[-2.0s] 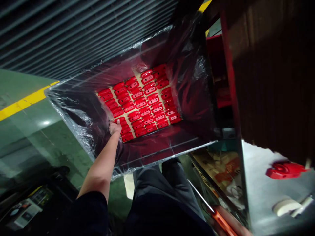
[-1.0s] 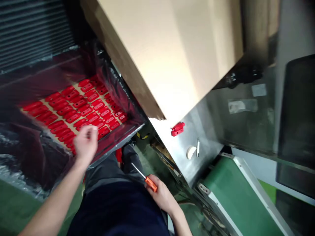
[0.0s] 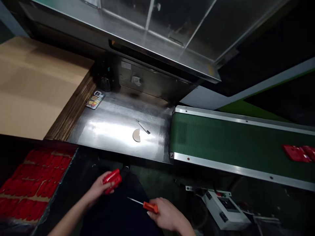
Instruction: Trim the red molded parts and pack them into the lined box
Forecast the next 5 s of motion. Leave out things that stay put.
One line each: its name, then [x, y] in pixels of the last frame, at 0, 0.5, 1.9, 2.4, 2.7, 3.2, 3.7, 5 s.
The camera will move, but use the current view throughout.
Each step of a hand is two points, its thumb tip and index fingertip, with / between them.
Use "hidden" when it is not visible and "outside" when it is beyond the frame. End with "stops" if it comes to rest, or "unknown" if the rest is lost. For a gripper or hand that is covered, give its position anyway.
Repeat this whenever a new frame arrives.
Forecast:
orange-handled screwdriver: [145, 205] [142, 197] [163, 190] [167, 166] [162, 162] [161, 166] stops
red molded part: [112, 180] [119, 178] hidden [117, 130] stops
brown cardboard sheet: [37, 88] [37, 88] [37, 88] [37, 88] [37, 88] [37, 88] [32, 87] [4, 201]
left hand: [117, 179]/[115, 171] [121, 175]/[122, 178] unknown
right hand: [150, 213]/[151, 214] [148, 203]/[150, 202] [163, 197]/[164, 197] [164, 164]/[165, 163] [159, 160]/[159, 161] [126, 175]/[128, 177] [26, 139]/[25, 126] [35, 175]/[19, 171]

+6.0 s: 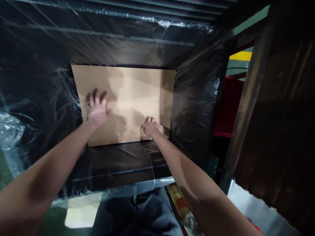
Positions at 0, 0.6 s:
left hand: [113, 112]/[108, 96] [130, 137]/[129, 131]
right hand: [143, 128]/[146, 120] [190, 235]/[179, 223]

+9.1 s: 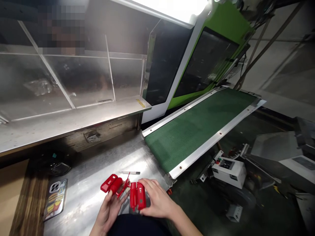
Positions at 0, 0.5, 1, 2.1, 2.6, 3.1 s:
red molded part: [112, 184] [113, 189] [110, 204] [105, 184] [108, 180] [97, 182]
red molded part: [138, 195] [142, 199] [142, 210] [133, 198] [138, 188] [151, 187]
thin red plastic runner: [125, 185] [124, 195] [123, 214] [119, 181] [122, 184] [111, 177]
left hand: [110, 188]/[120, 181] [108, 196]/[121, 188] [102, 219]/[115, 207] [103, 187]/[115, 180] [108, 191]/[118, 174] [97, 182]/[107, 176]
right hand: [142, 215]/[138, 181] [153, 199]/[137, 211] [156, 213]/[138, 214] [133, 224]/[132, 182] [145, 186]/[131, 196] [150, 196]/[153, 179]

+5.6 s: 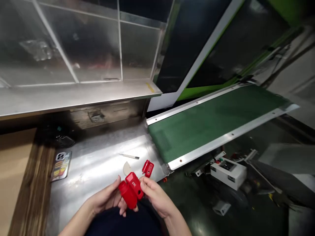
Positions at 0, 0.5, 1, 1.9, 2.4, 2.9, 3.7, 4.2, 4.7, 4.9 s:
red molded part: [131, 190] [112, 172] [110, 181] [111, 218] [111, 233] [109, 235] [108, 232] [109, 224] [102, 213] [95, 212]
slim trimming knife: [129, 156] [129, 156] [127, 155] [128, 186] [134, 206] [131, 210] [118, 207] [115, 195] [134, 168] [130, 154]
left hand: [122, 176]/[136, 195] [115, 181]/[107, 159] [103, 184]/[113, 168] outside/[110, 189] outside/[111, 202] outside/[109, 201] outside/[108, 199] outside/[110, 195] outside/[103, 188] outside/[99, 184]
right hand: [140, 181]/[139, 188] [116, 166]/[114, 173] [125, 156]/[127, 154] [120, 194]/[124, 205] [120, 210]/[127, 220] [115, 214]/[120, 219] [114, 210]/[121, 220] [114, 200]/[121, 197] [133, 168]/[135, 168] [127, 158]/[130, 154]

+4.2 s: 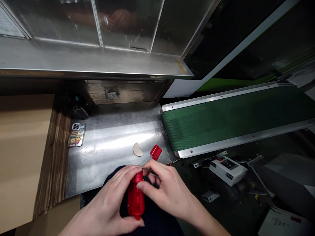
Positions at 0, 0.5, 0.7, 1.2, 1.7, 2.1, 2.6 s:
red molded part: [136, 195] [124, 183] [120, 181] [115, 158] [117, 151] [119, 154] [118, 154]
slim trimming knife: [153, 172] [149, 150] [144, 136] stops
cream half-round pad: [137, 150] [137, 150] [137, 150] [136, 149] [137, 155] [136, 154] [133, 159]
left hand: [138, 221]/[139, 170] [122, 207]/[125, 162] [112, 202]/[120, 158] [109, 170]/[111, 144] [120, 157]/[112, 141] [125, 162]/[112, 145] [125, 161]/[112, 145]
right hand: [143, 175]/[147, 174] [146, 149]/[147, 149] [139, 140]/[141, 136] [133, 153]/[136, 150] [135, 155]/[136, 156] [133, 159]/[134, 159] [133, 161]/[133, 159]

